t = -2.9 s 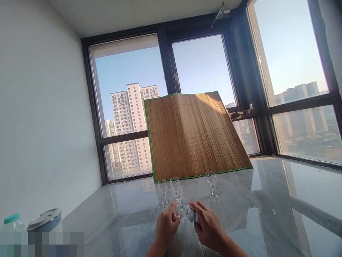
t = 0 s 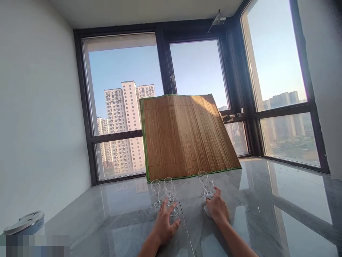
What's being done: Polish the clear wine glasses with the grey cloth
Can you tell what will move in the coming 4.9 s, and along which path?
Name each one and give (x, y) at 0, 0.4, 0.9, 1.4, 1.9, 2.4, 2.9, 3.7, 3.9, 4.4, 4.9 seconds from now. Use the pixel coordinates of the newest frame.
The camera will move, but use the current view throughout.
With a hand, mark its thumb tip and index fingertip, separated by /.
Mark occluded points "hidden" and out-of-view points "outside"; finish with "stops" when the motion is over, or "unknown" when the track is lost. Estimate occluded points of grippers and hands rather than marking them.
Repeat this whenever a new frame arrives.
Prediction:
grey cloth: (207, 210) (209, 205) (190, 206) (183, 209) (184, 204) (187, 203) (193, 208) (184, 214) (185, 213) (217, 217) (215, 224)
clear wine glass: (172, 201) (173, 202) (173, 209) (175, 212) (176, 211) (179, 212) (180, 210) (182, 200) (185, 201) (215, 199) (216, 203)
left hand: (178, 221)/(177, 204) (178, 220)/(178, 211) (175, 213)/(173, 208) (168, 214)/(174, 212) (168, 215)/(175, 215) (173, 217)/(177, 218) (172, 216)/(175, 213) (176, 210)/(180, 202) (174, 208)/(175, 199) (168, 204)/(171, 201) (154, 197)/(151, 194)
right hand: (211, 197)/(215, 188) (212, 198)/(220, 189) (192, 210)/(192, 192) (190, 214)/(182, 199) (189, 210)/(183, 195) (193, 209)/(186, 192) (196, 214)/(189, 192) (183, 220)/(180, 196) (185, 215)/(184, 193) (220, 212)/(217, 194) (214, 220)/(219, 206)

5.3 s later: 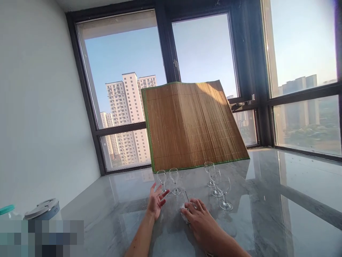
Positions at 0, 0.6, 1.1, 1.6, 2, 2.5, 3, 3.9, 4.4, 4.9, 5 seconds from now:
grey cloth: (185, 212) (191, 214) (183, 200) (180, 198) (180, 199) (182, 200) (187, 209) (186, 206) (186, 206) (184, 202) (186, 200)
left hand: (162, 189)/(156, 181) (160, 187)/(156, 183) (187, 207)/(184, 192) (184, 198)/(179, 196) (184, 200)/(179, 198) (184, 199)/(179, 198) (188, 207)/(187, 210) (159, 189)/(155, 185) (161, 188)/(156, 180) (165, 185)/(163, 184) (164, 186)/(162, 183)
right hand: (193, 225)/(178, 210) (197, 217)/(185, 203) (186, 188)/(183, 184) (181, 190)/(182, 181) (183, 210)/(180, 182) (183, 206)/(181, 182) (184, 209)/(179, 195) (188, 202)/(184, 190) (189, 208)/(184, 192) (195, 212)/(181, 190) (194, 207)/(183, 189)

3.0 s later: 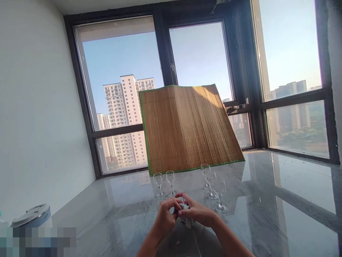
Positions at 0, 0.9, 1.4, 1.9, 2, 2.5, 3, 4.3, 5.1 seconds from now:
grey cloth: (183, 213) (183, 209) (183, 210) (181, 205) (182, 203) (183, 195) (186, 197) (180, 199) (189, 186)
clear wine glass: (159, 185) (159, 185) (159, 185) (158, 187) (159, 186) (172, 197) (174, 193) (177, 188) (189, 178)
left hand: (184, 211)/(183, 214) (155, 192)/(152, 188) (158, 191)/(153, 184) (161, 189)/(159, 187) (160, 189)/(159, 186) (168, 199)/(177, 198) (168, 196)/(170, 191) (173, 191)/(178, 187) (176, 200)/(176, 192)
right hand: (180, 213)/(176, 198) (185, 205)/(181, 193) (186, 212)/(180, 196) (191, 215)/(178, 193) (191, 211)/(179, 192) (189, 200)/(183, 188) (185, 201)/(185, 183) (176, 201)/(183, 184) (189, 184)/(193, 177)

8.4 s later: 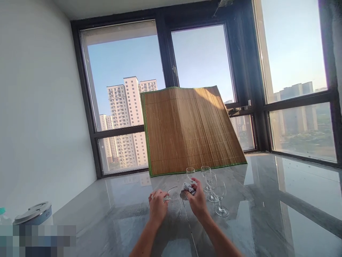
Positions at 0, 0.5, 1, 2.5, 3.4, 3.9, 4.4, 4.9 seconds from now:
grey cloth: (188, 188) (185, 193) (182, 202) (230, 175) stops
clear wine glass: (170, 195) (172, 195) (171, 198) (205, 195) (202, 190) (203, 189) (168, 183) (161, 184)
left hand: (166, 200)/(169, 196) (166, 199)/(169, 196) (166, 197)/(170, 197) (195, 181)/(201, 183) (193, 173)/(199, 181) (197, 177)/(198, 181) (168, 174)/(165, 177) (155, 171)/(147, 175)
right hand: (186, 190)/(191, 179) (184, 196)/(184, 184) (180, 200)/(178, 187) (230, 174)/(233, 168) stops

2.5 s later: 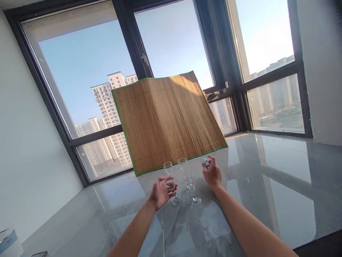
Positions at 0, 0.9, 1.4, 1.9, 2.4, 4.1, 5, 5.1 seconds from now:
clear wine glass: (169, 172) (169, 172) (169, 172) (169, 172) (169, 172) hidden (129, 195) (129, 195)
clear wine glass: (173, 191) (174, 185) (174, 185) (143, 184) (135, 186) stops
left hand: (166, 178)/(173, 178) (168, 169)/(174, 175) (170, 173)/(174, 176) (144, 174)/(144, 177) (131, 173)/(125, 178) unknown

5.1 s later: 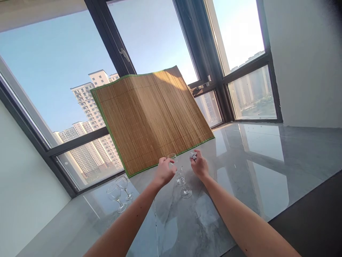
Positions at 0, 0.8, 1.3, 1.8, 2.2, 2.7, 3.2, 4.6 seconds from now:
clear wine glass: (178, 172) (146, 177) (136, 181) stops
clear wine glass: (183, 182) (145, 187) (133, 190) (132, 190) (132, 190) (132, 190) (132, 190) hidden
clear wine glass: (174, 164) (174, 164) (174, 164) (174, 164) (174, 164) (174, 164) (174, 164) (127, 206)
left hand: (176, 166)/(176, 164) (143, 175)/(144, 175) (130, 179)/(131, 181) (128, 180)/(131, 177) (112, 188)/(120, 181) (119, 186)/(119, 187) (118, 179)/(121, 176) (125, 201)/(119, 195)

